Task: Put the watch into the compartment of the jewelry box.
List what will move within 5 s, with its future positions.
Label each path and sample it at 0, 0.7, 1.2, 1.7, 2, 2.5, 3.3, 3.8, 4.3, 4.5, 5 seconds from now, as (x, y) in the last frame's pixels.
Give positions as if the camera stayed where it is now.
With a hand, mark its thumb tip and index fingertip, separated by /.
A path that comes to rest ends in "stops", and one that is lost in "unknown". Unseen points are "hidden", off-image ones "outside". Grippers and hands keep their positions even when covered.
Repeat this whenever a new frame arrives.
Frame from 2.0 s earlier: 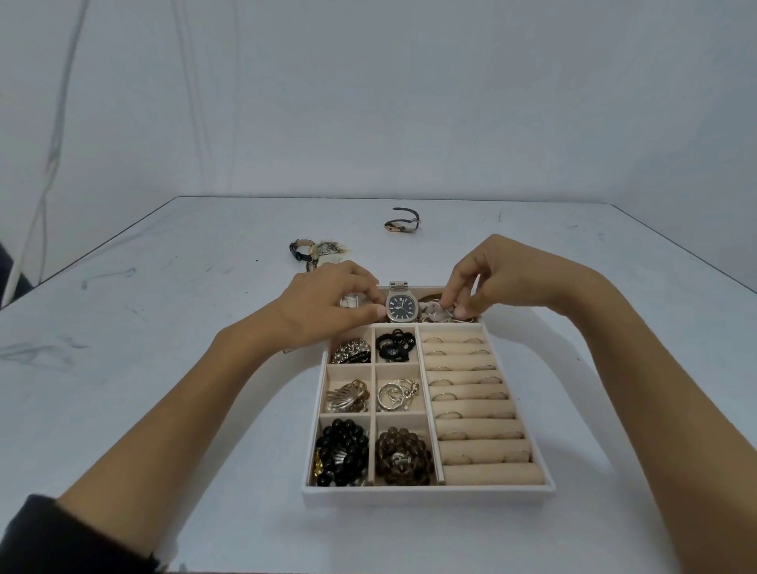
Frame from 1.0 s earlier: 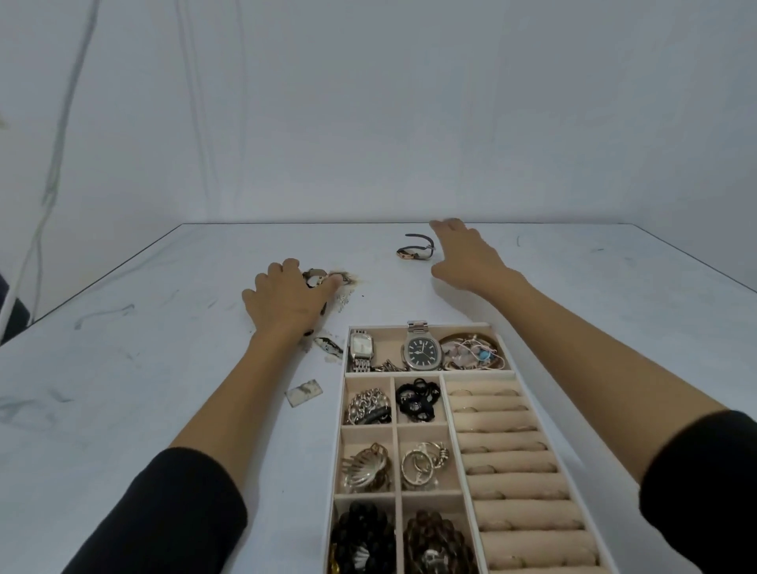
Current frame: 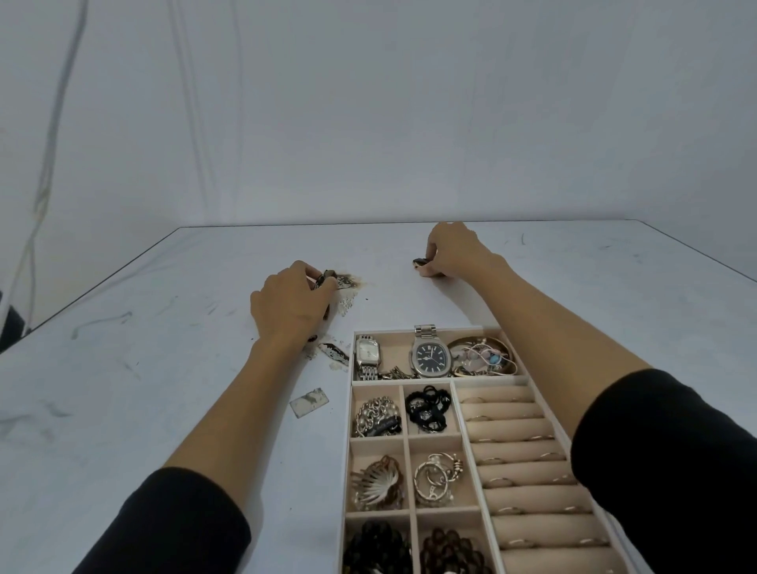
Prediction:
gold watch with black strap: (315, 283) (381, 303) (389, 337) (398, 356) (386, 350) (388, 362) (391, 369) (387, 348) (378, 338) (381, 347) (386, 359)
small watch with brown strap: (421, 263) (452, 252) (433, 272) (406, 303) (401, 312) (403, 331) (407, 344) (403, 324) (401, 338) (399, 330) (401, 323)
left hand: (327, 274)/(318, 275) (375, 275)/(378, 258) (384, 306)/(386, 291) (389, 324)/(390, 310) (378, 316)/(386, 309) (379, 334)/(383, 321) (393, 338)/(392, 332) (375, 309)/(385, 305) (366, 301)/(374, 307) (380, 310)/(382, 316) (386, 317)/(393, 322)
right hand: (423, 272)/(435, 261) (446, 254)/(441, 254) (426, 273)/(417, 269) (403, 300)/(394, 287) (400, 313)/(392, 298) (393, 328)/(393, 315) (400, 324)/(397, 325) (405, 309)/(397, 303) (399, 324)/(395, 318) (400, 314)/(396, 307) (401, 306)/(399, 299)

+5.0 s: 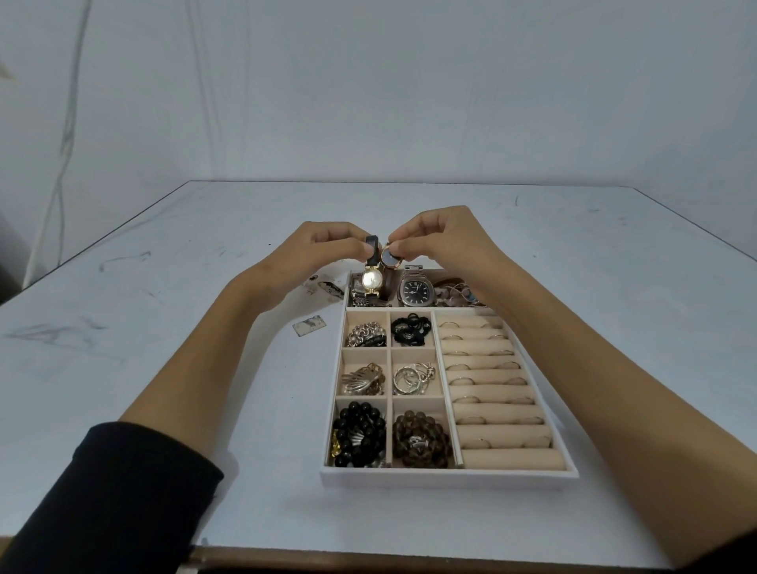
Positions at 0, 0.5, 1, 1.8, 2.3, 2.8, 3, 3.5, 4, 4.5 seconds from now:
gold watch with black strap: (373, 278) (375, 287) (370, 285) (374, 270) (359, 262) (361, 269) (361, 268) (363, 274) (361, 266) (393, 265)
small watch with brown strap: (390, 258) (391, 267) (385, 265) (391, 251) (381, 270) (380, 284) (380, 289) (382, 295) stops
left hand: (376, 251)/(384, 258) (374, 260)/(382, 262) (370, 259)/(379, 261) (373, 241)/(388, 242) (357, 233)/(371, 233) (355, 239)/(372, 237) (357, 239)/(373, 238) (360, 246)/(374, 245) (359, 241)/(373, 239) (392, 238)/(394, 242)
right hand: (392, 248)/(391, 243) (399, 271)/(401, 265) (388, 297)/(380, 294) (394, 237)/(394, 238) (381, 258)/(384, 256) (375, 277)/(379, 278) (380, 274)/(380, 278) (378, 284)/(378, 292) (367, 285)/(378, 289) (393, 218)/(389, 218)

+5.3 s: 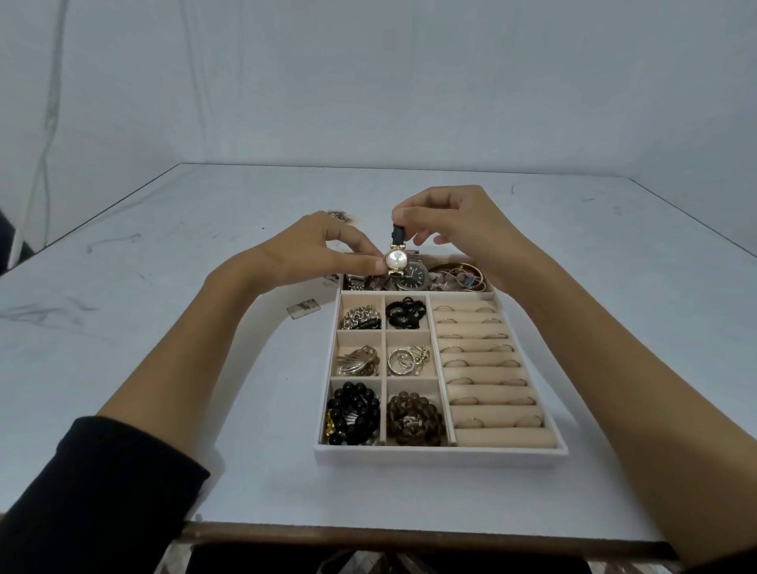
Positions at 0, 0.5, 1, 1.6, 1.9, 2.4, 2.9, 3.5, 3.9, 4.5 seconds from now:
gold watch with black strap: (396, 259) (386, 268) (385, 271) stops
left hand: (390, 266)/(390, 266) (377, 270)/(379, 271) (382, 274)/(379, 273) (393, 264)/(378, 275) (391, 274)/(374, 277) (391, 277)/(373, 278) (390, 274)/(371, 277) (383, 268)/(376, 275) (386, 273)/(378, 271) (377, 280)/(376, 277)
right hand: (398, 215)/(394, 221) (385, 225)/(383, 226) (383, 231)/(383, 235) (379, 243)/(381, 237) (381, 242)/(382, 238) (379, 236)/(377, 237) (381, 237)/(379, 243) (385, 235)/(386, 238) (383, 234)/(386, 243) (379, 255)/(381, 244)

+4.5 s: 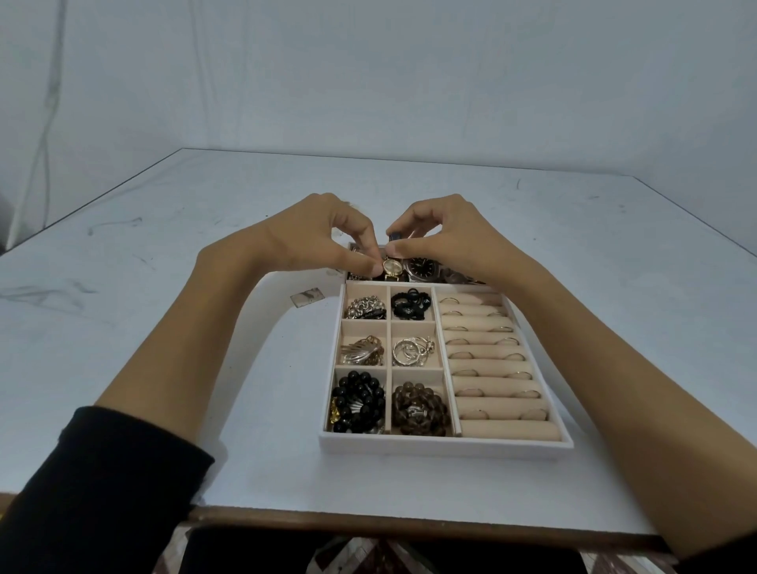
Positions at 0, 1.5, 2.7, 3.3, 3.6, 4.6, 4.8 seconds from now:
left hand: (383, 271)/(382, 267) (409, 270)/(395, 264) (416, 263)/(413, 239) (390, 221)/(388, 214) (387, 235)/(392, 247) (356, 251)/(362, 244) (353, 261)/(344, 249)
right hand: (385, 245)/(388, 235) (395, 229)/(399, 238) (411, 250)/(417, 245) (421, 224)/(417, 227) (424, 219)/(419, 246) (476, 258)/(480, 237) (485, 269)/(486, 243)

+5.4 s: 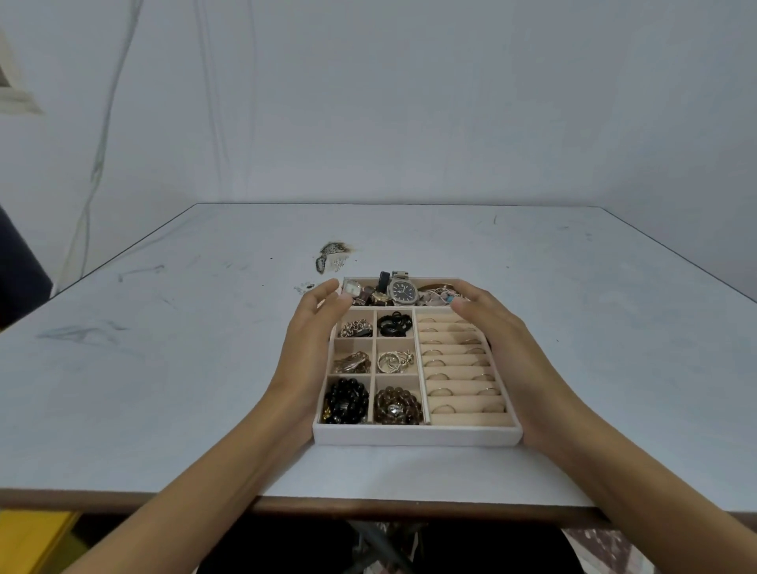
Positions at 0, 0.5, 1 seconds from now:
gold watch with black strap: (380, 295) (393, 233) (391, 214)
white jewelry box with compartments: (413, 350) (421, 269) (412, 238)
left hand: (355, 293)/(353, 277) (374, 226)/(362, 215) (371, 208)/(365, 201)
right hand: (454, 297)/(450, 271) (452, 215)/(451, 205) (435, 195)/(436, 192)

